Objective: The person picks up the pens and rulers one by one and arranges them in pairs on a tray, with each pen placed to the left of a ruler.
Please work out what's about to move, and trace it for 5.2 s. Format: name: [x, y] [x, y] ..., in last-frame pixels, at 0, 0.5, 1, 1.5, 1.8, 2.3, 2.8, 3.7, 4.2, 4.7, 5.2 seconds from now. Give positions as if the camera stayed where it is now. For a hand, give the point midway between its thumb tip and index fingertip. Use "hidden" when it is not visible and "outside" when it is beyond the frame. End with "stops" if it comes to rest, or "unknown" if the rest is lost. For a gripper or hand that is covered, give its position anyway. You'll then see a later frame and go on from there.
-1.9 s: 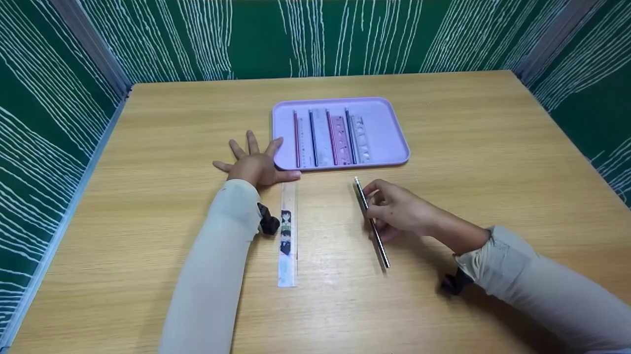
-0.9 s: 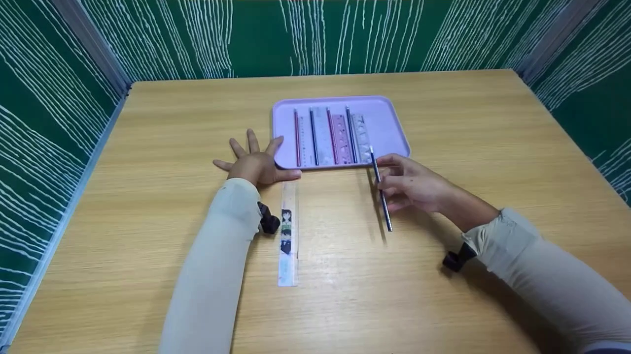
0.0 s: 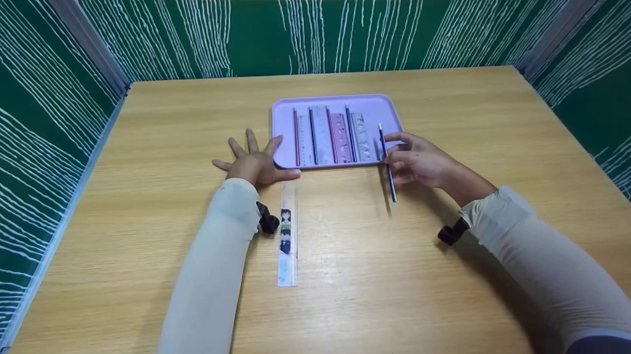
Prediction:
dark pen with a silver tip: [387, 163] [384, 153] [389, 147] [389, 153] [382, 139] [379, 129] [374, 129] stops
right hand: [397, 148] [393, 137] [400, 130] [397, 137] [392, 125] [391, 116] [388, 118] [386, 125] [381, 118] [339, 154] [313, 182]

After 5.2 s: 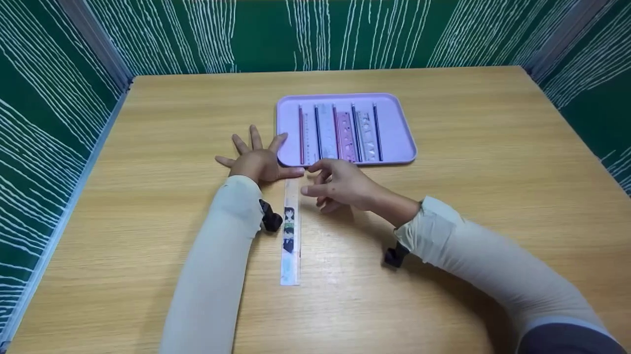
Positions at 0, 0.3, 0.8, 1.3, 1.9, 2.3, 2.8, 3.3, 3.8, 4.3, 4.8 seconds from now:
clear ruler with a cartoon character: [291, 231] [291, 231] [291, 231] [295, 235] [312, 230] [325, 224] [344, 207] [368, 190] [390, 159] [395, 142] [396, 130]
right hand: [317, 180] [308, 191] [308, 197] [313, 197] [325, 188] [335, 185] [356, 171] [379, 156] [406, 125] [411, 112] [412, 100]

